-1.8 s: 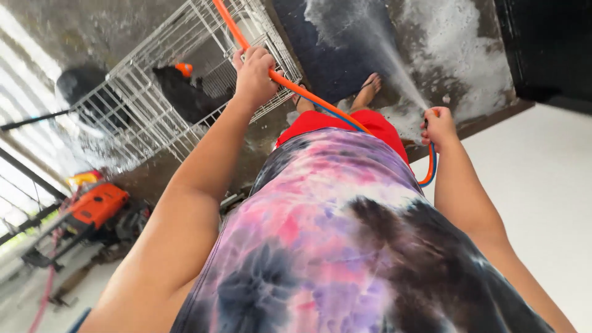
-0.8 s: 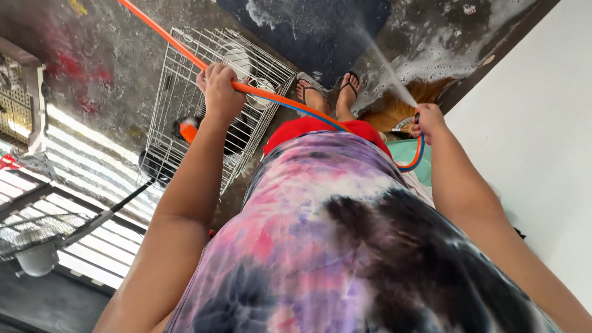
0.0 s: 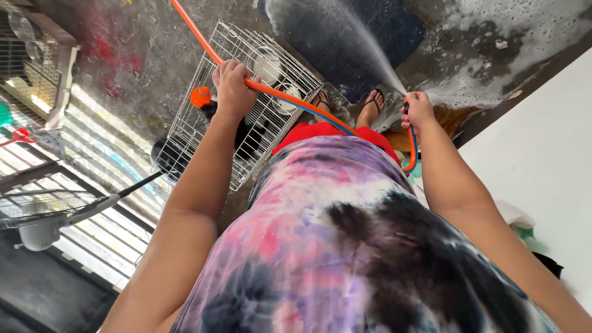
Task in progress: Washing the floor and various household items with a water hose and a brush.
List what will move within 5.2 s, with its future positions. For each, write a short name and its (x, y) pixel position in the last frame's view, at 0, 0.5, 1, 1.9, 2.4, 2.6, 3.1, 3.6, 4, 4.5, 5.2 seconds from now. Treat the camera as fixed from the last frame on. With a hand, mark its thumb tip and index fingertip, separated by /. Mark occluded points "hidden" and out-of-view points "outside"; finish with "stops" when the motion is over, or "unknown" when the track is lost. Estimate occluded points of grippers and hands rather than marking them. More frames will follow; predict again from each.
orange and blue water hose: (301, 104) (286, 100) (306, 97) (311, 92) (302, 96) (301, 98) (297, 99) (299, 104) (295, 105) (294, 108) (320, 102)
left hand: (260, 81)/(247, 80) (242, 84)/(230, 85) (261, 82)/(250, 82) (274, 80)/(263, 81) (261, 75)/(247, 78) (262, 76)/(247, 80) (256, 75)/(243, 79) (255, 77)/(242, 81) (252, 78)/(237, 83) (254, 78)/(240, 83) (281, 67)/(266, 71)
right hand: (408, 93)/(408, 96) (412, 78)/(413, 79) (419, 63)/(421, 66) (411, 53)/(413, 56) (395, 61)/(397, 62) (406, 51)/(408, 53) (383, 62)/(386, 65) (414, 87)/(415, 87) (393, 83)/(394, 85) (379, 63)/(380, 66) (423, 56)/(424, 59)

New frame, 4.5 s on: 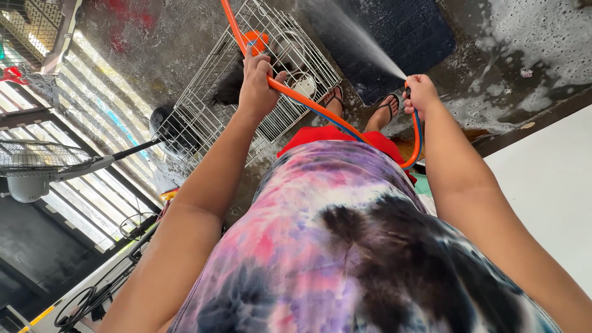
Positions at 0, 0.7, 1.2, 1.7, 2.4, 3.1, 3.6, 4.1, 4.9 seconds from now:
orange and blue water hose: (316, 108) (344, 108) (356, 116) (369, 116) (351, 86) (366, 27) stops
dark blue floor mat: (379, 35) (379, 35) (379, 35) (379, 35) (379, 35) (379, 35) (366, 18) (391, 27) (424, 38)
left hand: (284, 73)/(268, 76) (314, 68)/(298, 69) (334, 70)/(316, 70) (340, 71)/(322, 70) (423, 119)/(406, 120) (392, 22)/(385, 39) (396, 22)/(389, 35) (399, 24)/(390, 37) (398, 29)/(386, 39)
right hand: (409, 77)/(409, 80) (454, 79)/(454, 82) (466, 135)/(465, 137) (483, 99)/(481, 101) (444, 44)/(432, 59) (429, 33)/(440, 27) (425, 9)/(431, 14) unknown

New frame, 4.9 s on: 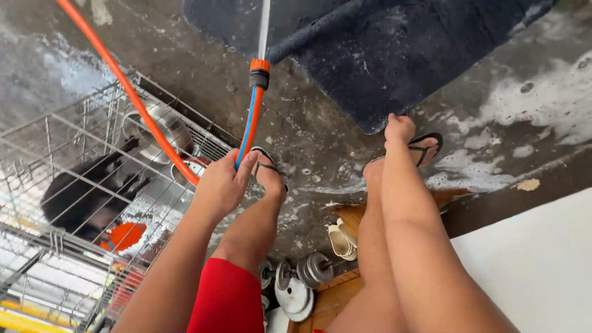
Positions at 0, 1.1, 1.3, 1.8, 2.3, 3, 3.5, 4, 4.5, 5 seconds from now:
orange and blue water hose: (188, 174) (192, 300) outside outside outside outside outside outside outside outside
dark blue floor mat: (370, 42) (355, 37) stops
left hand: (258, 155)/(250, 163) outside outside outside outside outside outside outside outside unknown
right hand: (391, 112)/(393, 119) (380, 270)/(392, 256) outside outside outside outside outside outside outside outside

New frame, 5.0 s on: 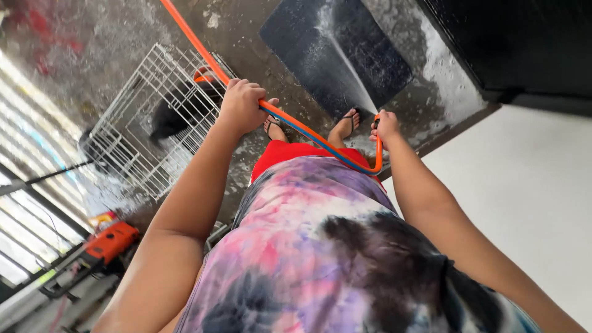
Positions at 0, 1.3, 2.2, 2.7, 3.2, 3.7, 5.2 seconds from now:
orange and blue water hose: (305, 130) (294, 137) (249, 138) (265, 160) (278, 166) (271, 159) (300, 86)
left hand: (275, 102)/(258, 107) (254, 111)/(238, 121) (225, 91)/(209, 88) (244, 118)/(229, 114) (263, 133)/(247, 127) (245, 127)/(228, 127) (254, 32)/(237, 41)
right hand: (384, 109)/(379, 113) (352, 89)/(351, 96) (336, 134)/(331, 139) (372, 168)/(371, 171) (357, 185)/(358, 191) (331, 147)/(332, 153) (368, 39)/(369, 49)

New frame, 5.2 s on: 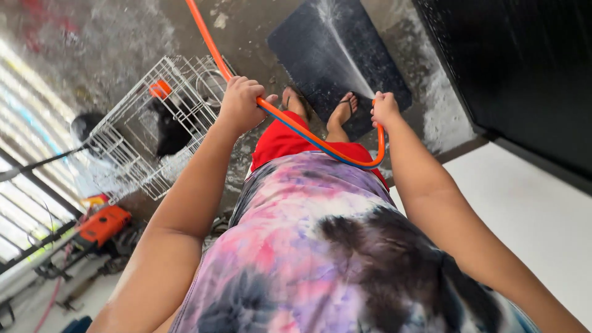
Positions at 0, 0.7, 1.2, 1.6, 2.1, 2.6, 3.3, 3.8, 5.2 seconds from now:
orange and blue water hose: (310, 136) (260, 68) outside outside outside outside outside outside outside
left hand: (274, 98)/(258, 105) (190, 39)/(173, 53) outside outside outside outside outside outside outside
right hand: (378, 91)/(378, 97) outside outside outside outside outside outside outside unknown

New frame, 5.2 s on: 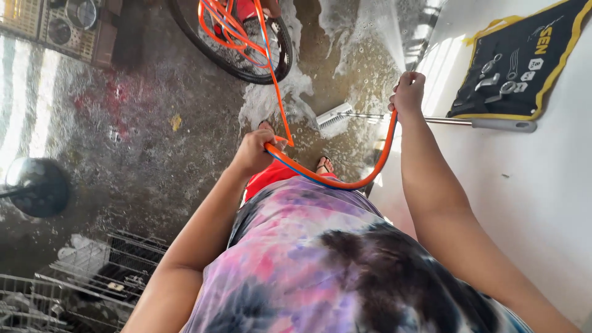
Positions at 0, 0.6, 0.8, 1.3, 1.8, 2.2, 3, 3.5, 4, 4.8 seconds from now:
orange and blue water hose: (319, 179) (282, 135) (279, 146) (256, 165) (193, 205) (141, 231) (78, 182) outside outside outside
left hand: (282, 143)/(270, 147) (265, 77)/(251, 77) (257, 96)/(242, 95) (204, 154)/(202, 154) (138, 235)/(137, 245) (99, 263)/(101, 272) (42, 221)/(44, 229) outside outside outside
right hand: (407, 73)/(408, 77) (351, 76)/(354, 81) (333, 118)/(339, 121) (289, 124)/(295, 122) (182, 110)/(189, 103) (119, 164)/(124, 158) (50, 122)/(52, 114) outside outside outside

